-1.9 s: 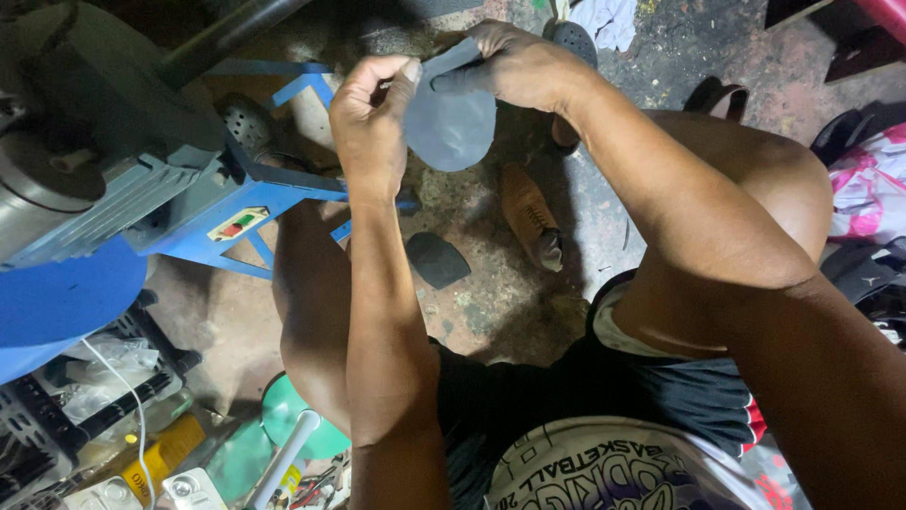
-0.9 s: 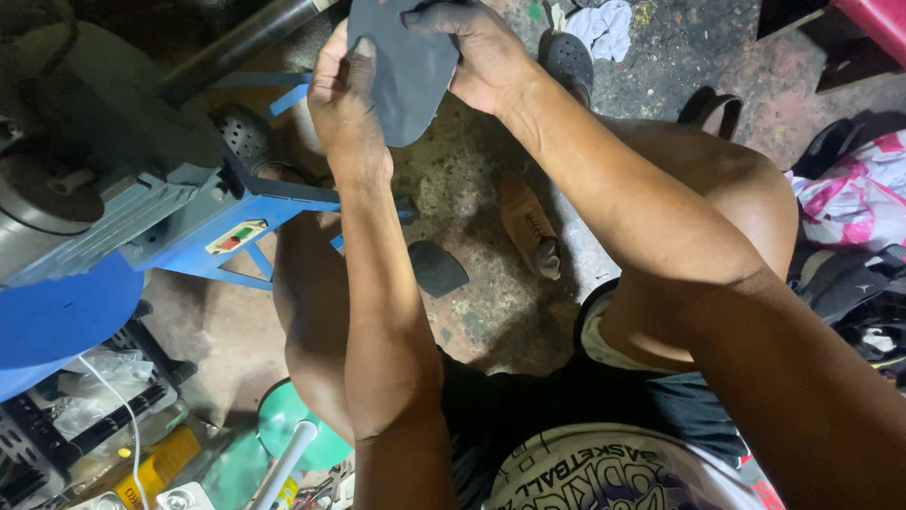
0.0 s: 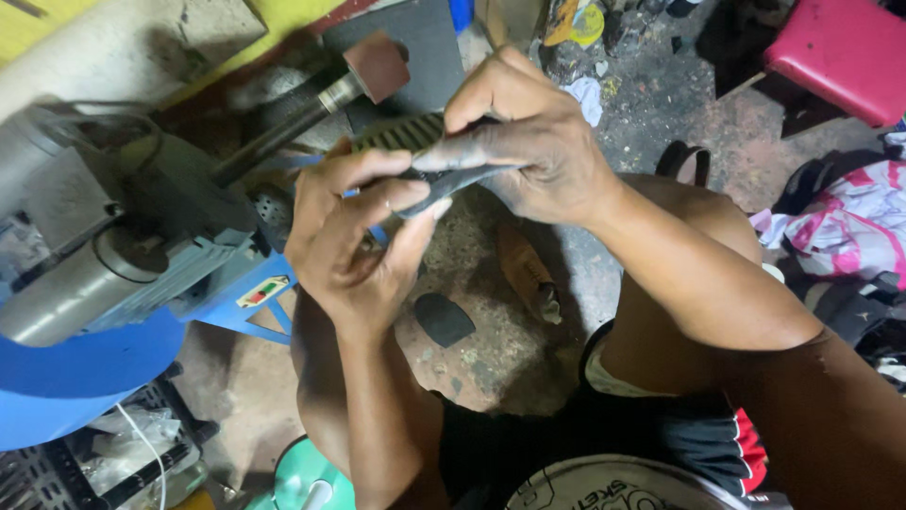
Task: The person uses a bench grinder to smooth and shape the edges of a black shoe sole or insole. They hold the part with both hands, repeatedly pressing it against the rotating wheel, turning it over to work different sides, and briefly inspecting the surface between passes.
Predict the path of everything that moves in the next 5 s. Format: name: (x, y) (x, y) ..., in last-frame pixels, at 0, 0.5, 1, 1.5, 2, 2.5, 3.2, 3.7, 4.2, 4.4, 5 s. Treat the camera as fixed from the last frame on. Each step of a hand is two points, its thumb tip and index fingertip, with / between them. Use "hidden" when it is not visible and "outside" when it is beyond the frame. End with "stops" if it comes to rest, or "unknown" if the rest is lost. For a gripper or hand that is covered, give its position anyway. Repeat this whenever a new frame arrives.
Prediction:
black rubber shoe sole piece: (439, 180) (444, 184) (444, 185) (419, 172) (406, 150) (449, 164) (492, 246) (484, 277) (514, 256) (521, 270) (527, 289)
left hand: (449, 198)/(416, 186) (448, 210)/(428, 195) (441, 204)/(425, 187) (376, 169)/(373, 147) (370, 141)/(373, 129) (279, 292)/(296, 262) (429, 216)/(441, 202) (466, 228)/(463, 226) (401, 202)/(409, 204) (464, 230)/(467, 214) (491, 235)/(493, 234)
right hand: (449, 171)/(430, 156) (445, 183)/(426, 166) (450, 187)/(426, 175) (423, 153)/(416, 140) (412, 119)/(411, 100) (457, 146)/(452, 118) (503, 228)/(493, 211) (489, 242)/(477, 223) (518, 249)/(510, 241) (517, 262)/(506, 252) (521, 284)/(512, 265)

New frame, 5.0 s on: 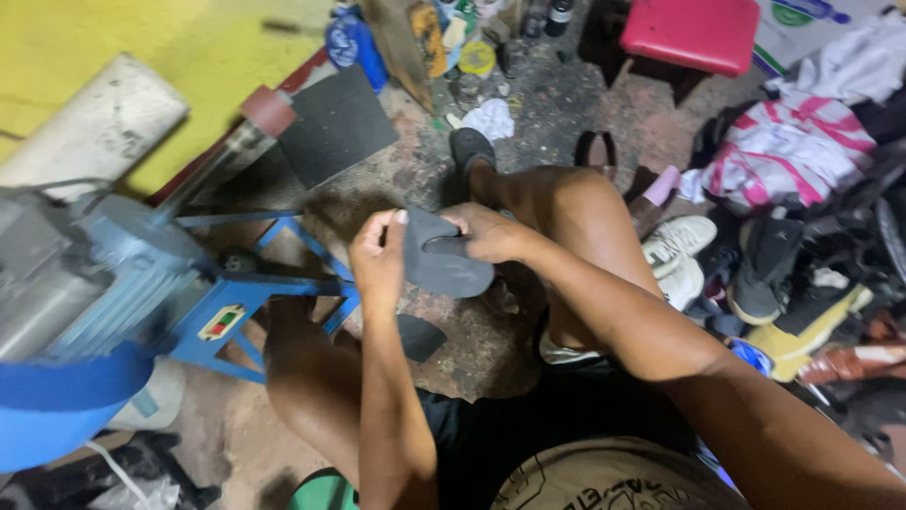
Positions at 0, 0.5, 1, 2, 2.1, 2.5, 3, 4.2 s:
black rubber shoe sole piece: (444, 258) (438, 262) (420, 258) (394, 260) (395, 259) (403, 261) (394, 241) (362, 269)
left hand: (401, 216)/(405, 218) (385, 226)/(383, 224) (386, 236)/(384, 225) (364, 236)/(364, 234) (365, 237)/(367, 236) (383, 233)/(380, 233) (390, 247)/(376, 241) (364, 278)/(345, 272)
right hand: (438, 254)/(430, 242) (432, 259)/(415, 249) (419, 252)/(404, 240) (426, 212)/(430, 220) (426, 214)/(429, 222) (416, 233)/(421, 225) (414, 239)/(415, 229) (387, 262)/(375, 250)

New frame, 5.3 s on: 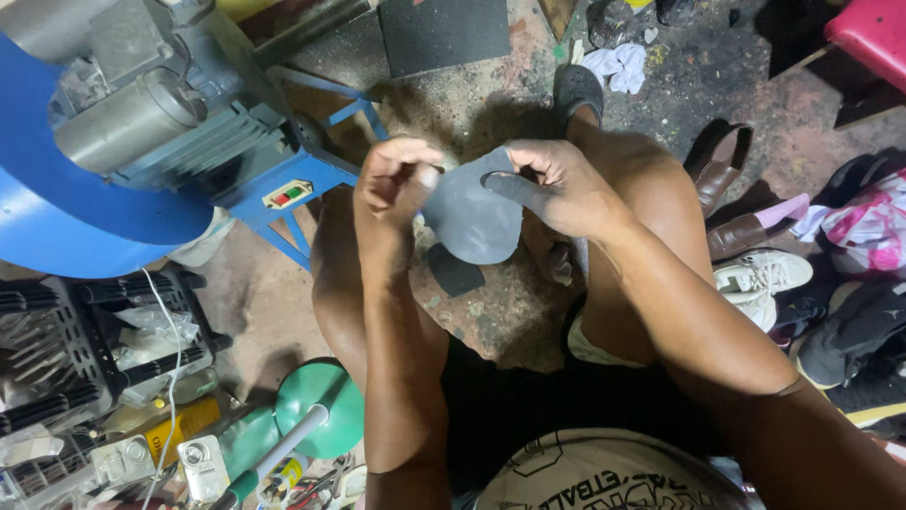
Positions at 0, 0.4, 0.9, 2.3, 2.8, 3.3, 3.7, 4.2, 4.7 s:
black rubber shoe sole piece: (476, 210) (475, 197) (495, 179) (486, 157) (456, 107) (424, 78) (413, 81) (416, 78) (425, 71)
left hand: (432, 171)/(421, 152) (449, 176)/(431, 156) (355, 173)/(372, 175) (347, 191)/(357, 181) (427, 122)/(430, 119) (419, 95)/(427, 93) (417, 98)/(432, 88) (420, 96)/(433, 83) (429, 95)/(443, 85)
right hand: (491, 189)/(487, 185) (488, 199)/(485, 184) (519, 167)/(520, 169) (507, 138)/(514, 139) (478, 78)/(467, 74) (456, 69)/(447, 64) (439, 67)/(435, 59) (441, 63)/(437, 52) (452, 66)/(446, 50)

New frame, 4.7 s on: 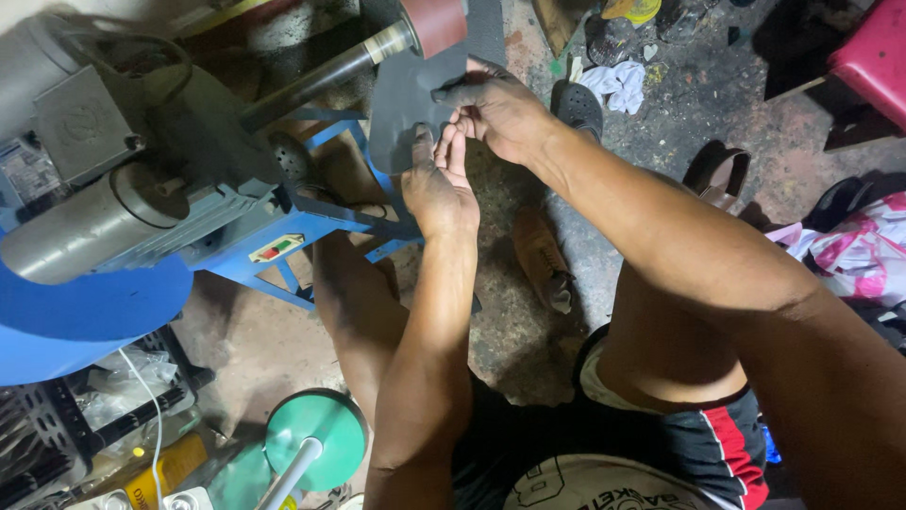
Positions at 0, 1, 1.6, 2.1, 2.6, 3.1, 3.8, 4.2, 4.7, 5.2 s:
left hand: (418, 132)/(434, 118) (416, 133)/(432, 115) (418, 136)/(435, 116) (409, 137)/(427, 120) (411, 133)/(427, 115) (424, 137)/(438, 121) (425, 132)/(439, 117) (440, 138)/(450, 127) (428, 133)/(441, 120) (435, 135)/(449, 123)
right hand: (445, 100)/(437, 80) (428, 80)/(426, 77) (421, 73)/(419, 80) (429, 85)/(423, 80) (434, 80)/(431, 72) (438, 89)/(437, 76) (435, 81)/(428, 62) (448, 93)/(436, 68) (434, 83)/(425, 65) (444, 84)/(435, 75)

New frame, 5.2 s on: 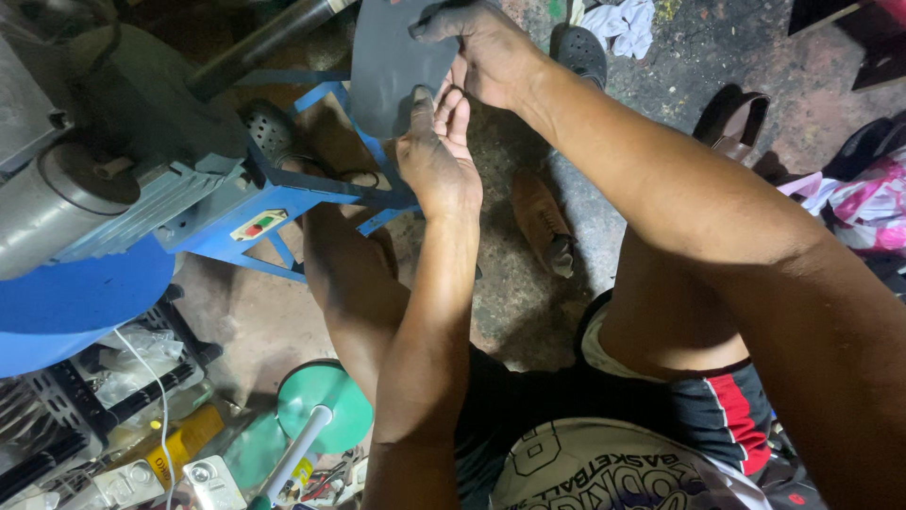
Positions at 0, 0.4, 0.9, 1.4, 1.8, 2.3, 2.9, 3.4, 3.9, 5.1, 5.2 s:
black rubber shoe sole piece: (398, 62) (411, 64) (401, 61) (417, 70) (419, 69) (465, 103) (476, 118) (460, 120) (471, 154) (490, 161) (487, 159)
left hand: (415, 95)/(432, 79) (424, 97)/(440, 84) (419, 93)/(435, 82) (432, 104)/(446, 94) (436, 111)/(445, 99) (467, 117)/(439, 91) (457, 135)/(445, 126) (436, 136)/(419, 130) (401, 129)/(395, 115) (435, 133)/(434, 138) (428, 131)/(427, 139)
right hand: (422, 32)/(411, 22) (429, 29)/(419, 30) (423, 24)/(416, 21) (435, 34)/(424, 33) (437, 38)/(425, 31) (464, 101)/(459, 92) (475, 115)/(460, 108) (465, 132)/(460, 108) (461, 137)/(456, 100) (471, 145)/(467, 118) (470, 141)/(466, 112)

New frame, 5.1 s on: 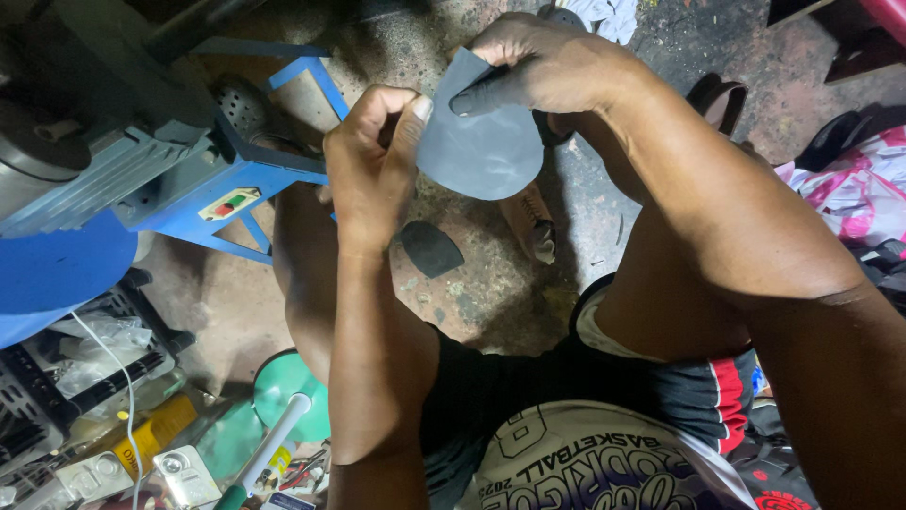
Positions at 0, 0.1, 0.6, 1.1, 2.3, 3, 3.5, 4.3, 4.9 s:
black rubber shoe sole piece: (478, 133) (475, 131) (480, 138) (437, 101) (416, 67) (423, 30) (420, 19) (424, 14) (423, 8)
left hand: (423, 102)/(422, 109) (416, 100)/(415, 110) (428, 101)/(427, 101) (406, 136)/(392, 118) (415, 86)/(394, 62) outside outside outside outside
right hand: (459, 117)/(454, 92) (458, 114)/(454, 85) (460, 122)/(457, 102) (446, 101)/(431, 91) (474, 50)/(440, 22) outside outside outside outside

